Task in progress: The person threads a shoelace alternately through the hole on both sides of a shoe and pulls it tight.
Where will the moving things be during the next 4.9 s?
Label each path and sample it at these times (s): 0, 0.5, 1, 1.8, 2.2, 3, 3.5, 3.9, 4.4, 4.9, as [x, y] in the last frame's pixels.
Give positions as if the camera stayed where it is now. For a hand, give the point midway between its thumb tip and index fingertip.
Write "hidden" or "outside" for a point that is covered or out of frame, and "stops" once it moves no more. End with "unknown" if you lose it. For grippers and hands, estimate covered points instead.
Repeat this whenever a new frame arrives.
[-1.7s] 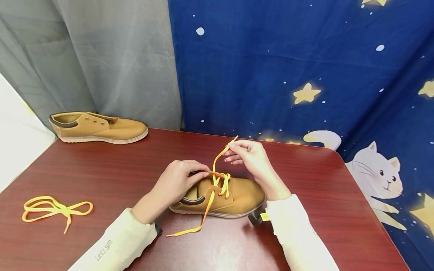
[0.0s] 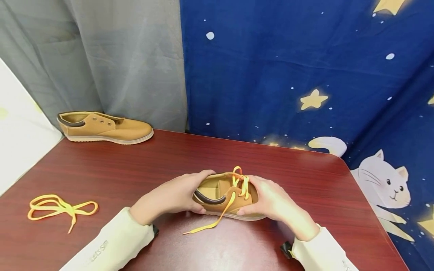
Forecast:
tan leather shoe: [233, 196] [259, 188] [283, 181] [300, 176] stops
tan leather shoe: [105, 128] [105, 128] [105, 128] [105, 128] [105, 128] [105, 128] [105, 129] [105, 131] [116, 143] [141, 160]
yellow-orange shoelace: [237, 185] [263, 178] [287, 172] [304, 167] stops
left hand: [207, 194] [233, 182] [257, 173] [269, 166] [232, 160] [115, 124] [107, 122] [109, 128] [116, 148] [145, 166]
right hand: [236, 197] [259, 188] [282, 179] [299, 174] [298, 175] [298, 176] [301, 170] [274, 184] [231, 196] [215, 192]

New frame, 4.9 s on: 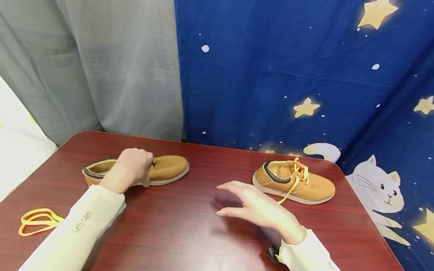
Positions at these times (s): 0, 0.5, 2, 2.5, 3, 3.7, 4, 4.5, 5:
tan leather shoe: [137, 171] [168, 192] [214, 227] stops
yellow-orange shoelace: [43, 221] [43, 221] [43, 221] [61, 225] [71, 228] [113, 231] [124, 233] [129, 232] [159, 236]
left hand: [142, 177] [174, 202] [135, 198] [51, 223] [71, 224] [118, 208] [125, 211] [134, 202] [167, 223]
right hand: [213, 201] [211, 201] [227, 227] stops

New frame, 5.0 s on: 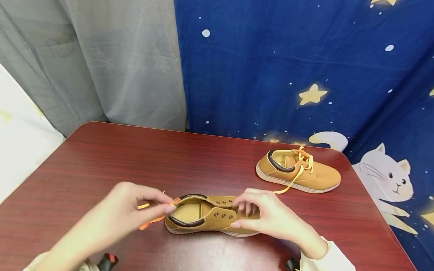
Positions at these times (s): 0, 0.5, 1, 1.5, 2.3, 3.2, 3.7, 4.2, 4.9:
yellow-orange shoelace: [149, 221] [147, 227] stops
left hand: [170, 210] [224, 249] [230, 244] [225, 240] [224, 242] [222, 241] [220, 241] [224, 239] [224, 231]
right hand: [230, 220] [227, 224] [230, 227] [229, 229] [231, 228] [232, 227] [233, 226] [230, 224] [226, 222]

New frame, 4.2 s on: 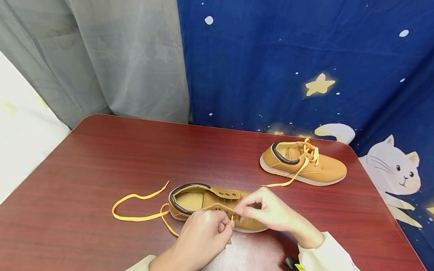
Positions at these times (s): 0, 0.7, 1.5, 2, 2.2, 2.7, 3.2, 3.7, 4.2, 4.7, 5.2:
yellow-orange shoelace: [151, 218] [152, 218] [210, 226] [214, 225] [214, 225] [216, 224] [230, 219] [231, 219] [231, 219] [231, 216] [233, 207]
left hand: [228, 230] [227, 222] [212, 219] [211, 219] [211, 219] [211, 219] [209, 221] [210, 220] [213, 192] [230, 197] [225, 179]
right hand: [234, 215] [229, 213] [234, 197] [238, 188] [232, 196] [233, 192] [253, 168] [276, 144] [276, 152] [266, 157] [246, 165]

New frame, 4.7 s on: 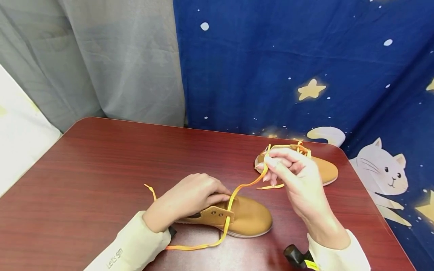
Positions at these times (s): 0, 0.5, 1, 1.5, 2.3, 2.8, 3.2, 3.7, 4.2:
tan leather shoe: [219, 213] [218, 202] [216, 202] [216, 202] [217, 203] [217, 204] [217, 204] [217, 202] [216, 199]
yellow-orange shoelace: [228, 218] [229, 210] [229, 209] [229, 210] [229, 210] [230, 211] [230, 210] [229, 209] [228, 206]
left hand: [226, 200] [221, 181] [220, 181] [219, 180] [219, 184] [224, 185] [223, 181] [223, 169] [224, 164]
right hand: [261, 159] [241, 168] [231, 179] [227, 193] [225, 194] [225, 195] [231, 182] [226, 184] [227, 181]

